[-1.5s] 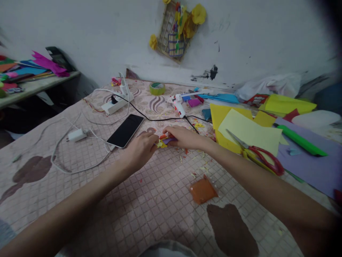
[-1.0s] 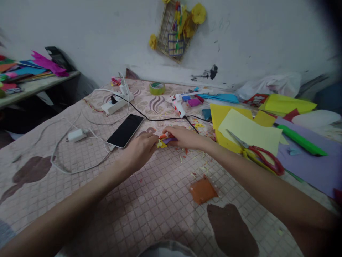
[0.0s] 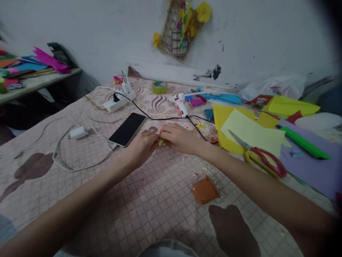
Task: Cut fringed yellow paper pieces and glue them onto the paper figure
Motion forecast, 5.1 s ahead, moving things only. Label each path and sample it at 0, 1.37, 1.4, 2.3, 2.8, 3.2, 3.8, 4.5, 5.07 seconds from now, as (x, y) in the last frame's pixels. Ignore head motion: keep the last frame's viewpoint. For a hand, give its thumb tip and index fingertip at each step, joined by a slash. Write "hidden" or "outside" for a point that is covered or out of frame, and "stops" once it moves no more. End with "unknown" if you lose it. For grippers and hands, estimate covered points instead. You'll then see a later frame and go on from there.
purple paper figure with yellow and orange decorations: (162, 142) (160, 141) (160, 141) (159, 142) (163, 139) (163, 139) (163, 139) (163, 138) (161, 135)
small orange packet: (206, 191) (206, 191) (206, 191) (206, 191) (206, 191) (206, 191) (212, 163) (197, 110) (197, 110)
left hand: (157, 142)/(158, 146) (156, 143)/(159, 145) (156, 143)/(159, 145) (155, 142)/(159, 143) (152, 137)/(153, 135) (147, 133)/(144, 134) (145, 132)/(143, 134) (152, 143)/(150, 134) (155, 142)/(153, 133)
right hand: (164, 140)/(161, 142) (164, 139)/(162, 142) (164, 138)/(162, 142) (163, 140)/(159, 142) (183, 138)/(177, 136) (216, 182)/(210, 177) (214, 170)/(211, 157) (216, 157)/(209, 149) (221, 179)/(212, 173)

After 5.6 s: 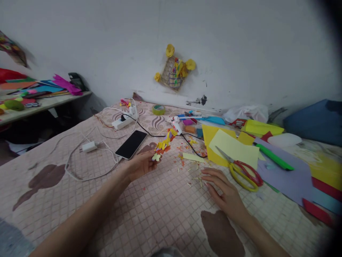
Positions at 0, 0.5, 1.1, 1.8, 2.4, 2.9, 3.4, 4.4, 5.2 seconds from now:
purple paper figure with yellow and orange decorations: (165, 143) (166, 144) (163, 148) (162, 154) (161, 159) (158, 160) (154, 160) (162, 158) (162, 158)
left hand: (157, 152)/(158, 154) (158, 153)/(157, 152) (159, 156)/(155, 145) unknown
right hand: (208, 185)/(201, 180) (209, 185)/(202, 182) (209, 185)/(202, 182) (222, 178)/(215, 175) (243, 170)/(239, 168) (169, 158)/(163, 157) (163, 158)/(158, 156) (198, 158)/(200, 162) (213, 171)/(208, 170)

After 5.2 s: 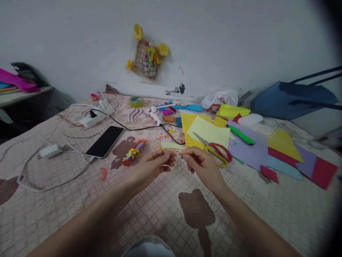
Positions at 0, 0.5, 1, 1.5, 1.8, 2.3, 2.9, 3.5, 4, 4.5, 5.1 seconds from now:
pale yellow paper strip: (172, 146) (172, 146) (172, 146) (172, 146) (172, 146) (172, 146) (172, 146) (175, 153) (179, 160) (177, 161) (177, 179)
left hand: (172, 155)/(176, 155) (175, 162)/(179, 158) (170, 160)/(175, 158) (174, 165)/(180, 160) (169, 160)/(178, 158) (177, 169)/(184, 171) (176, 166)/(172, 182) (173, 177)/(177, 166) (174, 175)/(172, 168) (175, 177)/(176, 178) (176, 181)/(180, 178)
right hand: (184, 156)/(181, 156) (185, 160)/(185, 167) (185, 158)/(185, 158) (183, 162)/(183, 169) (189, 156)/(191, 166) (180, 162)/(182, 167) (188, 152)/(187, 162) (175, 142)/(170, 141) (185, 169)/(176, 164) (184, 167)/(178, 160) (180, 166)/(180, 157)

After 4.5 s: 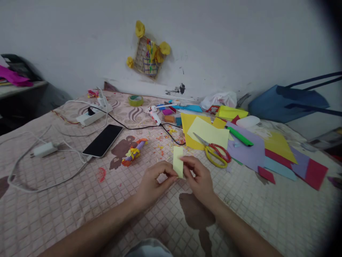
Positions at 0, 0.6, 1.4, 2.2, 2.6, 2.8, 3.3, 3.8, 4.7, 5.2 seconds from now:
pale yellow paper strip: (178, 161) (178, 180) (176, 168) stops
left hand: (177, 178)/(177, 178) (177, 182)/(181, 179) (178, 175)/(170, 172) (180, 175)/(176, 181) (181, 178)/(176, 180) (180, 177)/(176, 181) (180, 176)/(175, 182) (181, 182)/(178, 184) stops
right hand: (185, 168)/(179, 161) (181, 166)/(181, 158) (181, 165)/(182, 167) (179, 166)/(181, 171) (179, 165)/(181, 172) (178, 166)/(180, 172) (178, 167)/(179, 174) (176, 170)/(182, 178) stops

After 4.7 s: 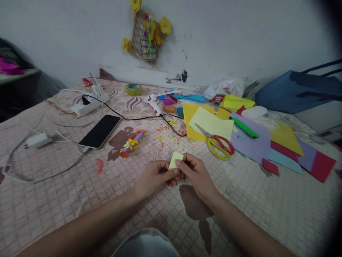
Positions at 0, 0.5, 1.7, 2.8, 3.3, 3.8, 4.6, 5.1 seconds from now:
pale yellow paper strip: (176, 161) (176, 161) (178, 157) (174, 162) (174, 164) (175, 159) (162, 133) (157, 131)
scissors with red and yellow handles: (215, 141) (215, 141) (215, 141) (215, 141) (212, 138) (215, 140) (188, 168) (180, 172)
left hand: (182, 171)/(178, 177) (182, 171)/(178, 179) (178, 165)/(178, 170) (174, 161)/(169, 164) (174, 160)/(169, 165) (173, 156)/(168, 160) (160, 133)/(155, 137) (154, 130)/(153, 133)
right hand: (176, 161)/(181, 169) (176, 160)/(181, 169) (176, 161)/(179, 166) (179, 159)/(181, 165) (214, 143)/(218, 143) (215, 144)/(222, 143) (199, 167)/(177, 184) (192, 168)/(171, 194)

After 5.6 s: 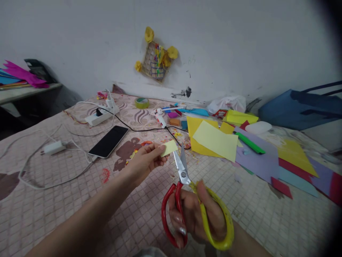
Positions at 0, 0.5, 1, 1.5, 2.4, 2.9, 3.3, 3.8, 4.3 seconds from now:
pale yellow paper strip: (169, 148) (170, 150) (171, 151) (171, 151) (179, 169) (183, 171) (181, 176) (182, 179) (183, 172)
scissors with red and yellow handles: (186, 186) (188, 184) (188, 183) (188, 184) (217, 150) (220, 151) stops
left hand: (166, 147)/(163, 151) (169, 151)/(163, 154) (170, 153)/(163, 156) (169, 153)/(162, 156) (178, 167)/(175, 170) (179, 170)/(175, 169) (181, 169)/(179, 172) (183, 171)/(177, 168) (180, 176)/(184, 170)
right hand: (198, 179)/(176, 208) (201, 180)/(179, 203) (196, 180)/(180, 204) (196, 182)/(183, 206) (217, 155)/(219, 148) (192, 170)/(197, 176) (218, 151)/(218, 149) (186, 178)/(186, 176) (187, 178)/(185, 177)

